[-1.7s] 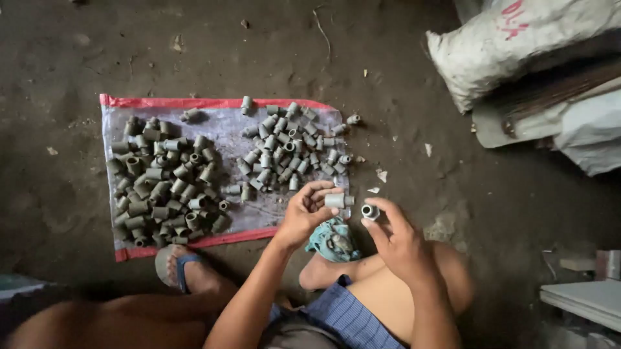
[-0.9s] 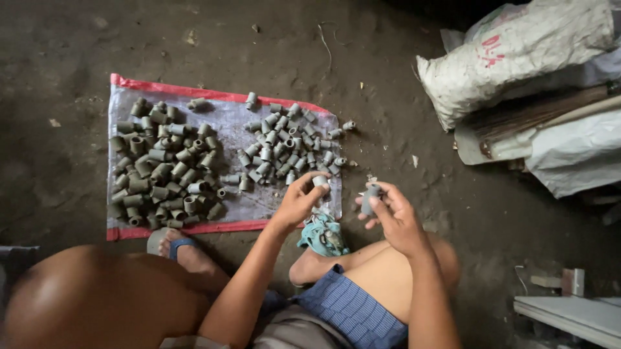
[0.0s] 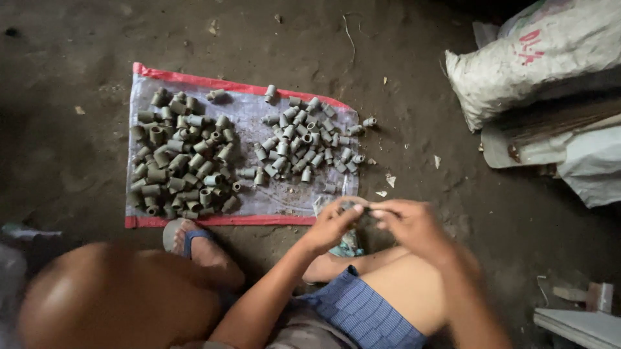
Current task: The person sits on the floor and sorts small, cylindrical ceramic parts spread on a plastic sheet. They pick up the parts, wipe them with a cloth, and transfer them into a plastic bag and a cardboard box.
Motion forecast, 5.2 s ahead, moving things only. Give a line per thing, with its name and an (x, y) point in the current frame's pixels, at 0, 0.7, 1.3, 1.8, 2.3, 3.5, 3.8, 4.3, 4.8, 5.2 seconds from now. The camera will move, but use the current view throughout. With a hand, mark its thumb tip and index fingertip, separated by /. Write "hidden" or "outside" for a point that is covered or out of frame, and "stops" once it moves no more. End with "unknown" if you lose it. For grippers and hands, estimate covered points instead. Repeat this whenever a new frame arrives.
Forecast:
teal cloth rag: (346, 242) (346, 242) (346, 242) (346, 242) (346, 242) (346, 242) (337, 229) (345, 233) (363, 244) (358, 235)
gray cylindrical fitting: (348, 207) (251, 189) (297, 191) (315, 206) (280, 222) (311, 198) (302, 214) (323, 217) (351, 220) (348, 214)
gray cylindrical fitting: hidden (333, 111) (342, 145) (347, 184) (331, 189) (327, 195) hidden hidden hidden hidden
left hand: (360, 208)/(364, 201) (256, 182)/(255, 182) (291, 173)/(307, 184) (312, 185)/(329, 196) (289, 220)/(287, 225) (322, 196)/(320, 196) (314, 206)/(314, 215) (345, 205)/(347, 209) (369, 222)/(366, 217) (365, 213)/(365, 214)
right hand: (379, 215)/(371, 211) (332, 116)/(335, 102) (346, 151)/(343, 135) (354, 191)/(350, 173) (336, 200)/(337, 187) (333, 199)/(332, 196) (343, 240)/(350, 234) (364, 213)/(365, 202) (385, 221)/(382, 223) (366, 237)/(372, 213)

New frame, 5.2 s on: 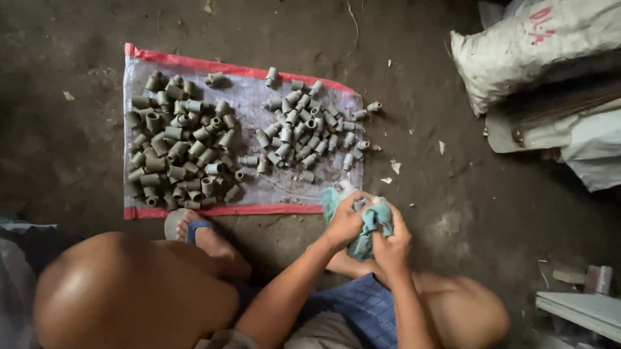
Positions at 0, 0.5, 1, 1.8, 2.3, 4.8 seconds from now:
teal cloth rag: (369, 225) (381, 237) (359, 243) (368, 235) (371, 245) hidden
gray cylindrical fitting: (359, 204) (331, 186) (361, 208) (362, 207) (358, 204) hidden
gray cylindrical fitting: hidden hidden hidden hidden (385, 211) (375, 181)
left hand: (376, 202)/(376, 204) (345, 186)/(347, 183) (379, 209)/(379, 208) (379, 220)/(382, 204) (378, 204)/(376, 209) (372, 197)/(375, 159)
right hand: (378, 227)/(384, 202) (412, 233)/(399, 218) (375, 231)/(377, 231) (394, 213)/(391, 217) (392, 224)/(394, 204) unknown

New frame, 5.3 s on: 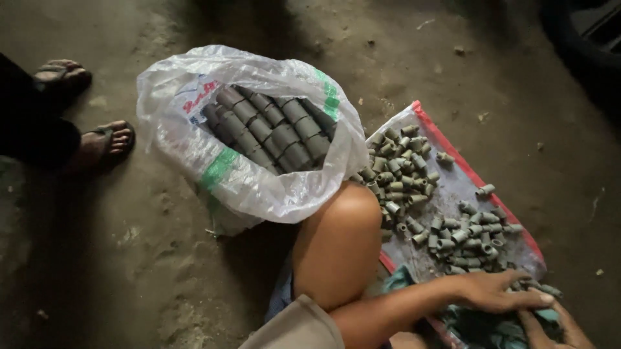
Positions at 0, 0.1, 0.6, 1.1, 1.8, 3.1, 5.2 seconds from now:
teal cloth rag: (480, 320) (484, 315) (466, 294) (468, 313) (421, 290) outside outside
left hand: (546, 296)/(531, 279) (544, 291)/(545, 286) (310, 143)/(310, 124) (256, 134)/(271, 122) (303, 183)/(286, 121) (483, 183)/(490, 174) outside
right hand: (522, 310)/(538, 290) (519, 303)/(536, 283) (505, 312)/(518, 285) (493, 310)/(509, 288) (429, 304)/(430, 267) outside outside

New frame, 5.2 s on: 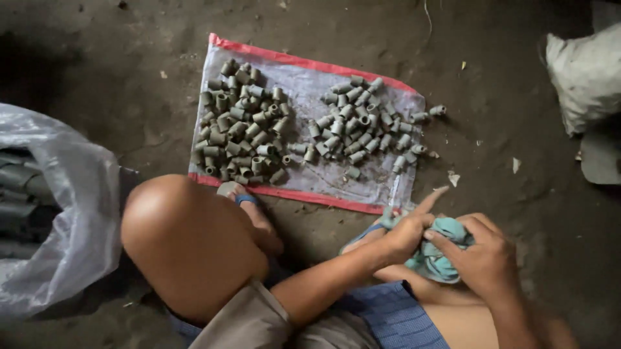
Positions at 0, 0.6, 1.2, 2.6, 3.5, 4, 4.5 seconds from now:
teal cloth rag: (439, 249) (424, 252) (536, 269) (428, 226) stops
handful of gray cylindrical fittings: hidden hidden hidden (357, 161) (328, 181) (308, 186) (328, 158)
left hand: (435, 222)/(448, 184) (428, 196)/(436, 166) (387, 187)/(386, 200) (369, 173)/(353, 157) (328, 166)/(330, 174) (311, 170)/(311, 170) (314, 137)/(329, 136)
right hand: (433, 232)/(453, 227) (418, 240)/(422, 241) outside (401, 150)/(420, 137) (416, 167)/(425, 153) (399, 185)/(407, 170) (478, 131)/(485, 108)

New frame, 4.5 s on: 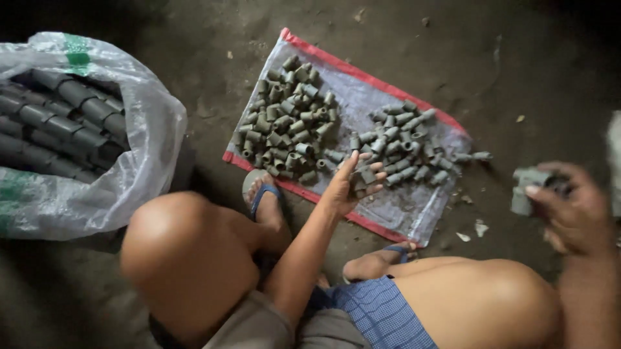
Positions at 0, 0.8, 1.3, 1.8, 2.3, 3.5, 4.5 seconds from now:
handful of gray cylindrical fittings: (363, 177) (372, 172) (375, 175) (371, 179) (374, 174) (398, 185) (396, 179)
left hand: (356, 154)/(369, 156) (364, 149)/(387, 149) (360, 154)/(383, 147) (370, 158)/(374, 162) (386, 166)/(380, 161) (379, 173)/(405, 156) (397, 163)/(402, 151)
right hand: (525, 190)/(537, 169) (374, 183)/(379, 143) (384, 198)/(387, 161) (372, 200)/(378, 166) (415, 170)/(429, 149) (423, 188)/(426, 165) (396, 186)/(408, 155)

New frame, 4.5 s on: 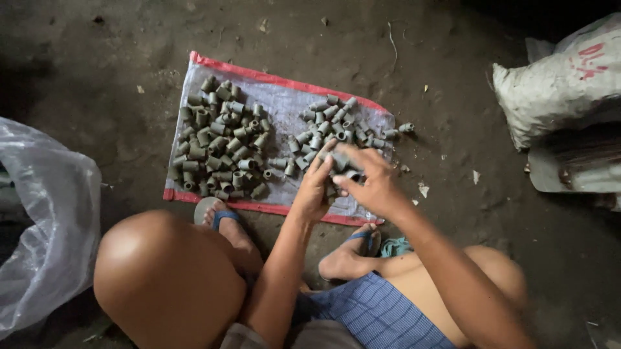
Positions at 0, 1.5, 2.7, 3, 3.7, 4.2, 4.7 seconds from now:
handful of gray cylindrical fittings: (338, 171) (331, 181) (302, 184) (303, 185) (298, 183) (300, 184) (334, 197)
left hand: (334, 156)/(337, 143) (322, 159)/(332, 151) (303, 173)/(304, 158) (301, 170)/(303, 163) (299, 174)/(297, 159) (300, 176)/(298, 163) (336, 187)/(330, 174)
right hand: (338, 177)/(341, 146) (327, 200)/(323, 165) (355, 209)/(350, 185) (344, 232)/(339, 212) (341, 239)/(338, 221) (339, 238)/(336, 219) (319, 223)/(333, 175)

